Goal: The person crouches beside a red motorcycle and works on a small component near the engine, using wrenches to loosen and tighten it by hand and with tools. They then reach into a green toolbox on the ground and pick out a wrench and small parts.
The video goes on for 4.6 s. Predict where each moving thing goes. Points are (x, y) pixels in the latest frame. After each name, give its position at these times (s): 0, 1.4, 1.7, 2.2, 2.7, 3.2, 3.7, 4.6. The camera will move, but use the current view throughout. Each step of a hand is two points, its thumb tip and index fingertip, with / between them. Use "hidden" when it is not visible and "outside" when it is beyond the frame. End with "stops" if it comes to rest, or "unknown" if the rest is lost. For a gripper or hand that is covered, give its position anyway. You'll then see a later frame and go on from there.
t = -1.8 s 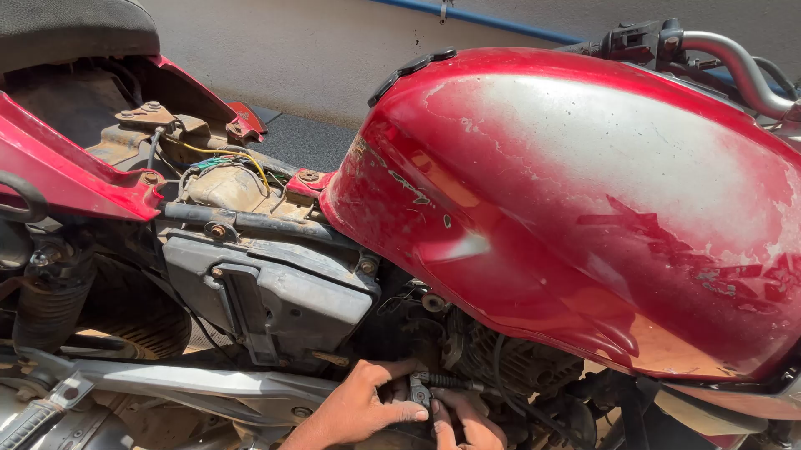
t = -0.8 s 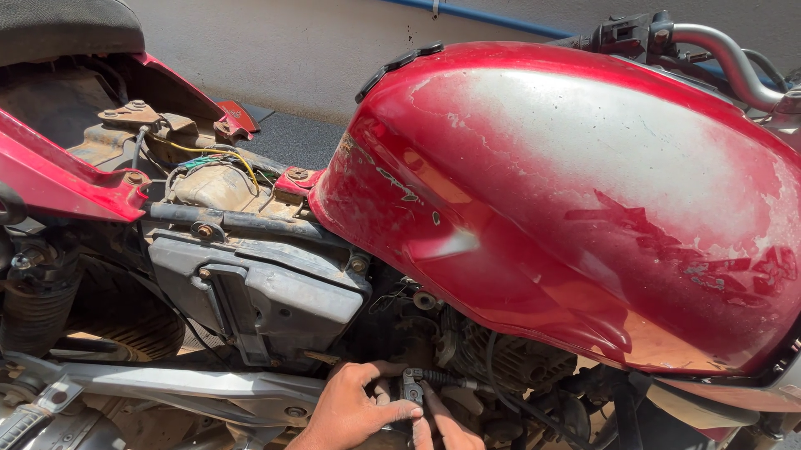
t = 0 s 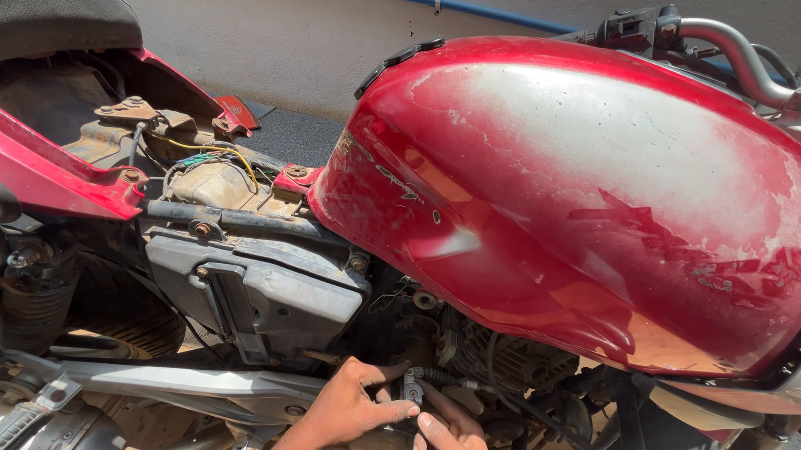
left hand: (411, 410)/(406, 396) (410, 400)/(406, 401) (399, 417)/(400, 368) (401, 415)/(403, 366) (405, 407)/(398, 369) (399, 407)/(393, 397) (402, 407)/(393, 411) (411, 396)/(401, 372)
right hand: (424, 404)/(422, 384) (431, 426)/(424, 409) (432, 410)/(426, 384) (431, 416)/(428, 394) (434, 411)/(429, 389) (427, 408)/(421, 391) (425, 408)/(415, 395) (441, 369)/(432, 387)

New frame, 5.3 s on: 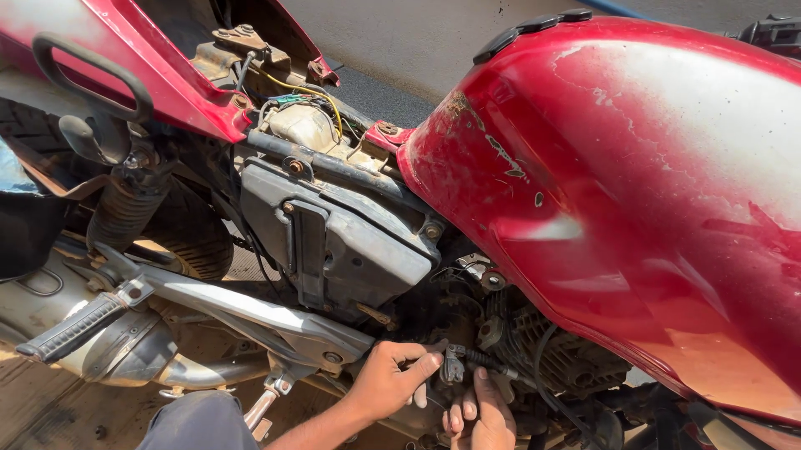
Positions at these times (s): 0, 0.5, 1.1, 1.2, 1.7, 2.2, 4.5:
small silver clutch lever arm: (452, 365) (446, 363) (445, 359) (444, 363) (452, 345) stops
left hand: (438, 359)/(438, 377) (438, 355)/(439, 349) (439, 371)/(429, 376) (439, 373)/(438, 372) (442, 361)/(415, 366) (434, 363)/(437, 323) (417, 382)/(429, 363)
right hand: (484, 371)/(470, 376) (464, 379)/(457, 383) (461, 371)/(454, 397) (460, 374)/(457, 404) (451, 384)/(431, 417) (425, 402)/(428, 439) outside

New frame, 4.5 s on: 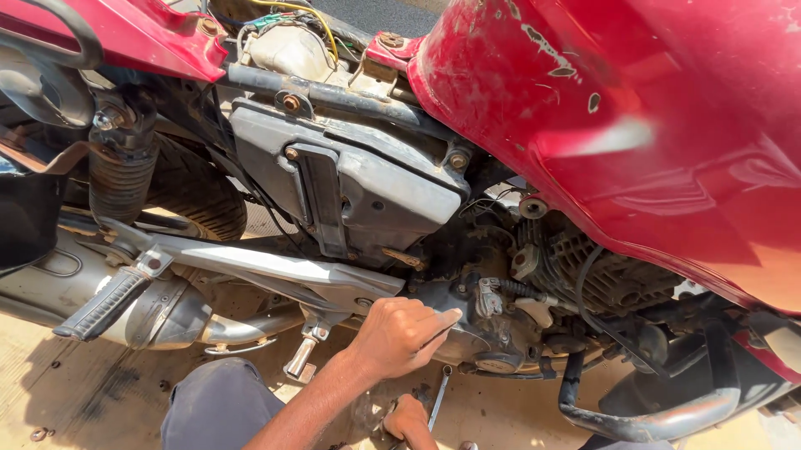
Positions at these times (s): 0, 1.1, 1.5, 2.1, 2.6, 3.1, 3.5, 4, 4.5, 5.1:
small silver clutch lever arm: (488, 297) (488, 297) (488, 297) (488, 297) (488, 297) (472, 297) stops
small silver bolt: hidden (473, 325) (467, 320) (462, 311) (463, 308) (463, 311) (465, 311) (468, 313) (466, 314) hidden
left hand: (442, 333)/(453, 313) (469, 348)/(465, 333) (467, 338)/(457, 325) (456, 322)/(449, 312) (453, 314)/(453, 304) (458, 315)/(453, 307) (459, 316)/(454, 311) (464, 324)/(460, 314) stops
right hand: (382, 428)/(388, 424) (473, 344)/(486, 335) (466, 346)/(473, 328) (487, 339)/(494, 324) (480, 343)/(491, 315) (478, 345)/(484, 322) (478, 345)/(484, 325) (481, 342)/(490, 316) (480, 344)/(491, 317) (482, 349)/(491, 320)

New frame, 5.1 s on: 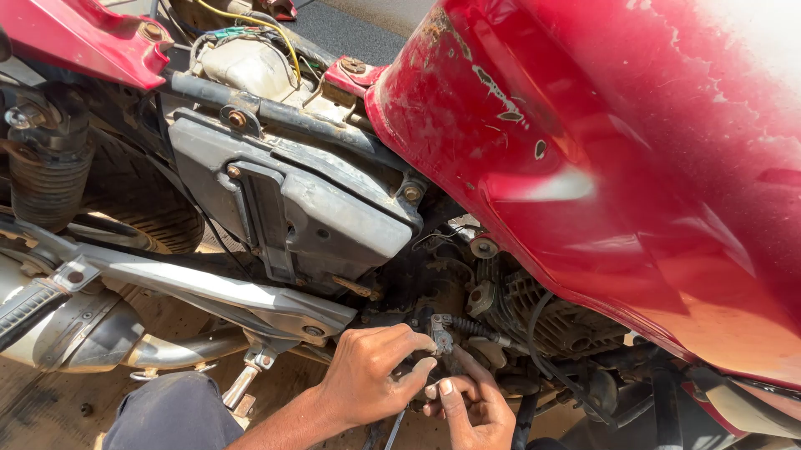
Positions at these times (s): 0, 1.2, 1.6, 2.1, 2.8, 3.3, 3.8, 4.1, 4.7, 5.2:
small silver clutch lever arm: (441, 334) (440, 334) (442, 336) (441, 336) (442, 337) (434, 318) stops
left hand: (429, 362)/(424, 350) (427, 357)/(417, 351) (428, 361)/(423, 351) (431, 361)/(420, 351) (432, 363)/(429, 349) (434, 356)/(425, 348) (430, 357)/(433, 339) (435, 351)/(434, 340) (442, 334)/(428, 325) (439, 336)/(430, 326)
right hand: (450, 384)/(462, 354) (450, 380)/(462, 353) (450, 379)/(460, 355) (452, 378)/(464, 347) (455, 381)/(465, 354) (458, 382)/(464, 359) (458, 390)/(460, 371) (461, 399)/(463, 378) (460, 403)/(460, 384) (453, 408)/(454, 387)

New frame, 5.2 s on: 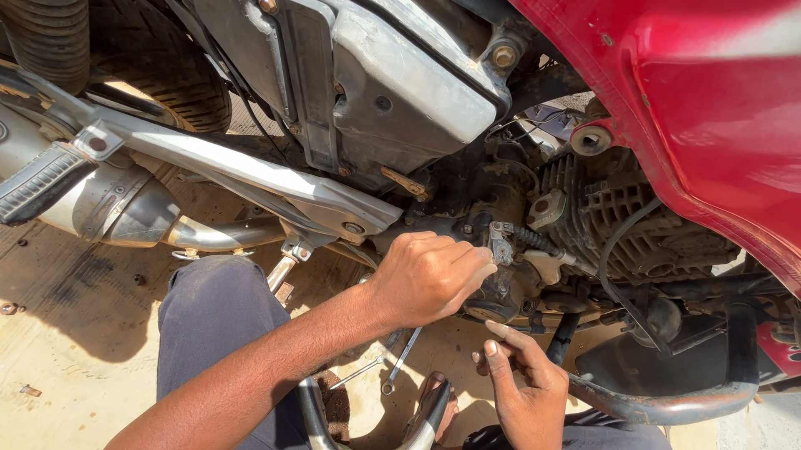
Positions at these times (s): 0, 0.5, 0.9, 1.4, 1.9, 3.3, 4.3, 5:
small silver clutch lever arm: (501, 243) (501, 243) (501, 243) (509, 255) (515, 261) (514, 268) stops
left hand: (488, 272)/(479, 259) (482, 274)/(482, 261) (497, 282)/(476, 236) (503, 278)/(472, 261) (501, 281)/(465, 280) (479, 278)/(450, 274) (502, 292)/(459, 295) (493, 291)/(456, 287)
right hand: (488, 345)/(490, 324) (452, 364)/(456, 338) (484, 346)/(488, 328) (477, 349)/(480, 333) (476, 350)/(479, 333) (474, 359)/(474, 340) stops

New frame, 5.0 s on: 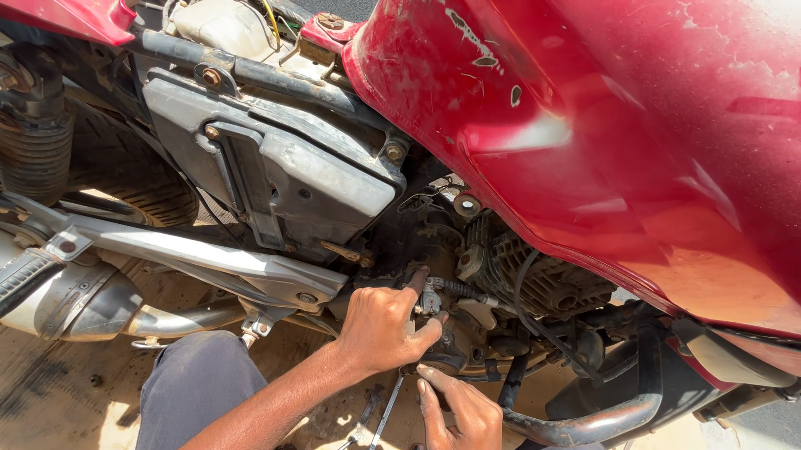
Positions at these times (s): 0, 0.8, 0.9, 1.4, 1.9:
left hand: (435, 320)/(403, 321) (437, 327)/(404, 332) (439, 326)/(406, 334) (416, 324)/(387, 322) (421, 318)/(397, 317)

